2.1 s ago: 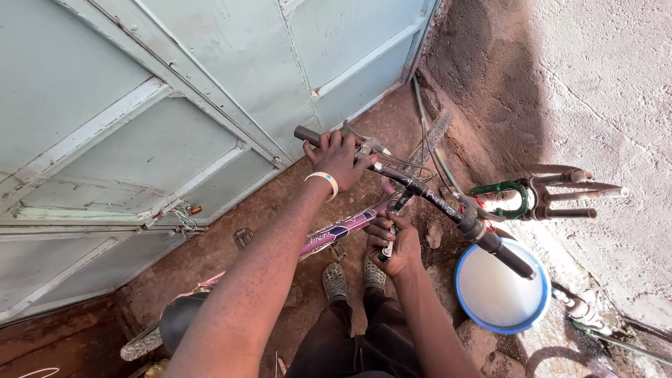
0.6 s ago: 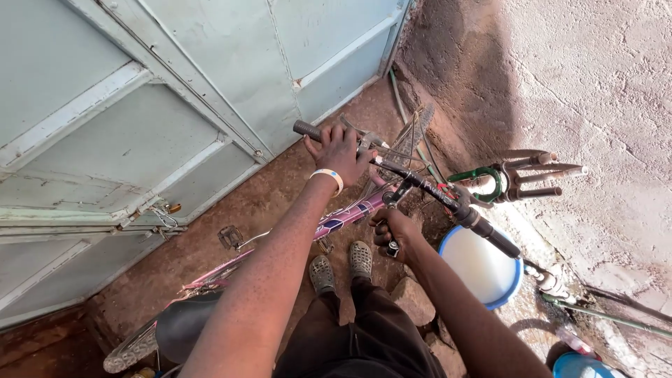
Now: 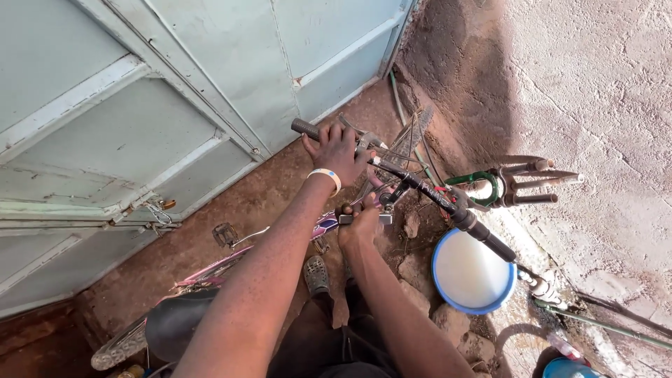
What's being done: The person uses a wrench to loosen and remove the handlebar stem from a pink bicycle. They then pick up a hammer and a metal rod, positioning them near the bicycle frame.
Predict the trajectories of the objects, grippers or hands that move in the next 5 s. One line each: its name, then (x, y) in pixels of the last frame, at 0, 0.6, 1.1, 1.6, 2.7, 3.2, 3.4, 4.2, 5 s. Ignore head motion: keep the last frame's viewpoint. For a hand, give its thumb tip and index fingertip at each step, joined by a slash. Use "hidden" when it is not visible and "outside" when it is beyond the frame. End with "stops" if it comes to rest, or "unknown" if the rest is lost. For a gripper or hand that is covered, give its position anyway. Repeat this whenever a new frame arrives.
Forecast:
folding hex key tool: (365, 219) (415, 213) (385, 221) (366, 231) (407, 208) (391, 216) (385, 219) (372, 205) (404, 203)
left hand: (366, 153)/(354, 142) (365, 149)/(351, 139) (364, 151)/(353, 142) (363, 151)/(352, 140) (359, 145)/(348, 137) (362, 146)/(352, 137) (357, 145)/(348, 137) (357, 137)/(341, 134) (352, 138)/(341, 133)
right hand: (370, 197)/(370, 206) (412, 205)/(421, 214) (348, 223)/(342, 218) (363, 240)/(356, 207) (395, 214)/(406, 200) (339, 210)/(342, 212) (348, 249)/(359, 251) (360, 211)/(376, 206) (395, 214)/(407, 209)

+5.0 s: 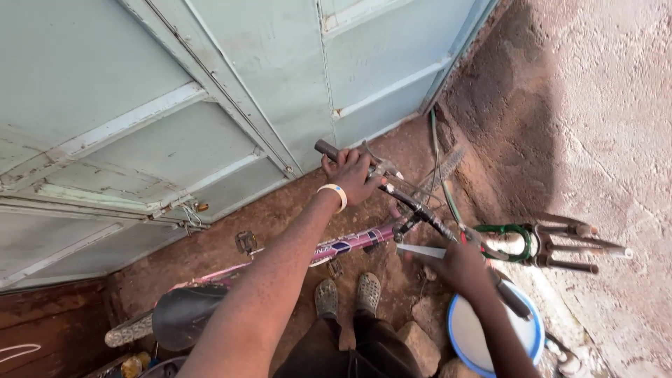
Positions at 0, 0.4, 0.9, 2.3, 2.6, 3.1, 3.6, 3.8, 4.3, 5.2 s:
folding hex key tool: (422, 250) (407, 242) (389, 252) (382, 276) (382, 276) (390, 278) (382, 255) hidden hidden hidden
left hand: (381, 177)/(371, 170) (377, 176)/(369, 167) (380, 178)/(370, 169) (382, 178)/(369, 173) (383, 179)/(369, 174) (384, 181)/(374, 173) (385, 177)/(375, 170) (382, 177)/(373, 170) (378, 169)/(372, 159) (400, 225)/(389, 223)
right hand: (412, 260)/(425, 257) (426, 209)/(419, 230) (358, 263)/(357, 261) (393, 245)/(390, 252) (399, 246)/(387, 250) (397, 250)/(381, 272) (384, 252)/(406, 246) (398, 232)/(416, 237) (454, 252)/(483, 246) (427, 222)/(434, 212)

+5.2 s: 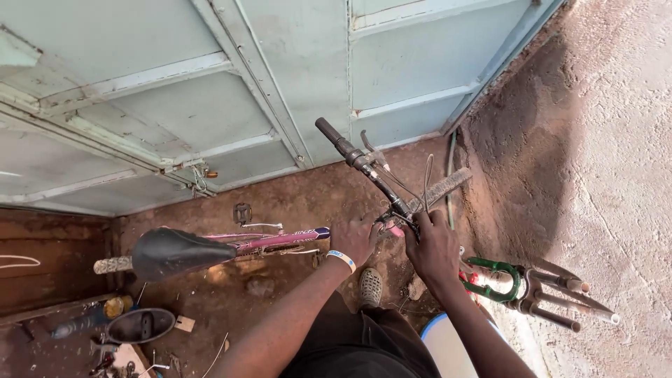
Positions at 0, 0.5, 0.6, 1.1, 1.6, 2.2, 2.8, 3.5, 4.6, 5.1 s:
left hand: (379, 226)/(371, 223) (378, 229)/(366, 227) (378, 229)/(367, 228) (381, 234)/(366, 236) (382, 229)/(367, 236) (379, 221)/(371, 221) (378, 230)/(377, 249) (381, 236)/(367, 224) (373, 240)/(374, 226) (357, 229)/(360, 224)
right hand: (405, 229)/(414, 220) (384, 219)/(413, 204) (386, 216)/(412, 204) (386, 209)/(404, 212) (384, 203)/(404, 204) (384, 199)/(404, 200) (382, 202)/(402, 209) (383, 198)/(404, 206) (383, 195)/(403, 202) (382, 191)/(402, 198)

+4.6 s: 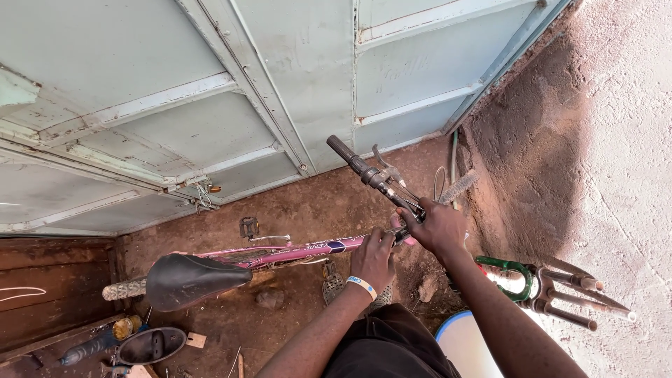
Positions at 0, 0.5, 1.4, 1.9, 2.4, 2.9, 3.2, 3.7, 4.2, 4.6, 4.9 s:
pink bicycle: (307, 250) (306, 249) (277, 238) (270, 234) (287, 226) stops
folding hex key tool: hidden hidden hidden hidden (376, 255) (350, 323) outside outside outside outside outside
long metal stem bolt: (391, 239) (381, 243) (326, 223) (317, 231) (301, 250) (296, 291) (265, 346) outside outside outside outside
left hand: (392, 258)/(392, 243) (378, 251)/(381, 246) (296, 226)/(297, 221) (276, 235)/(279, 228) (253, 256)/(256, 248) (252, 284)/(260, 275) (201, 337)/(215, 319) outside outside outside outside
right hand: (400, 213)/(420, 218) (399, 208)/(419, 213) (410, 190)/(423, 183) (419, 172)/(422, 167) (354, 251)/(356, 234) (330, 309)/(326, 293) outside/(326, 363) outside outside outside outside

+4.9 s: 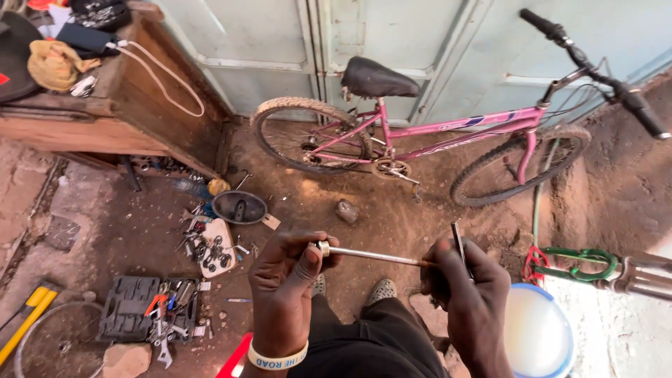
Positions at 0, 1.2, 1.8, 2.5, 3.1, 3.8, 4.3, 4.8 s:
folding hex key tool: (462, 262) (308, 319) (282, 286) (295, 272) (279, 273) (257, 234) (263, 209) (267, 210)
long metal stem bolt: (375, 255) (28, 257) (22, 225) (186, 256) (196, 259) (224, 215) (231, 204) (256, 210)
left hand: (316, 251)/(320, 238) (134, 239)/(153, 231) (128, 230)/(145, 219) (205, 265)/(209, 280) (200, 298)/(197, 293) (258, 277)/(258, 275) (260, 270)/(263, 273) (248, 254)/(249, 253)
right hand: (442, 243)/(430, 268) (271, 290)/(290, 265) (253, 263)/(255, 250) (271, 263)/(270, 275) (259, 255)/(261, 264) (252, 222)/(250, 225) (258, 211)/(258, 207) (262, 210)/(267, 209)

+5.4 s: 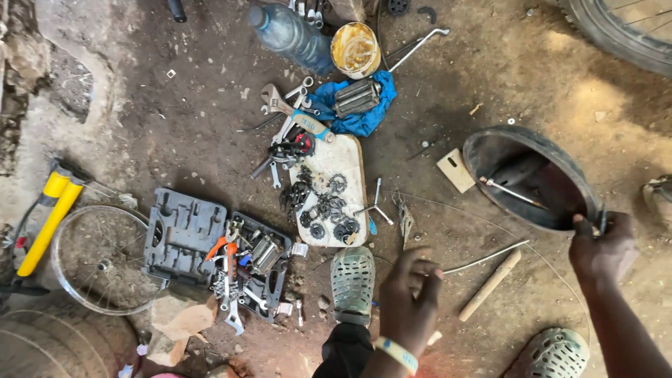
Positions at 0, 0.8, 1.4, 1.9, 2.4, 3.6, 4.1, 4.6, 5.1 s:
folding hex key tool: (602, 224) (450, 266) (494, 206) (502, 204) (509, 185) (574, 165) stops
black plastic bowl: (530, 181) (545, 164) stops
adjustable wrench with blue and cream handle: (296, 113) (291, 110) (295, 114) (377, 174) (406, 228) outside hidden hidden hidden
left hand: (438, 271)/(436, 251) (328, 125)/(307, 117) (296, 117)/(279, 125) (397, 215)/(378, 191) (414, 282)/(412, 261) unknown
right hand: (580, 215)/(599, 218) (470, 235)/(457, 229) (507, 186)/(515, 178) (504, 170)/(505, 168) (504, 173)/(520, 158) outside unknown

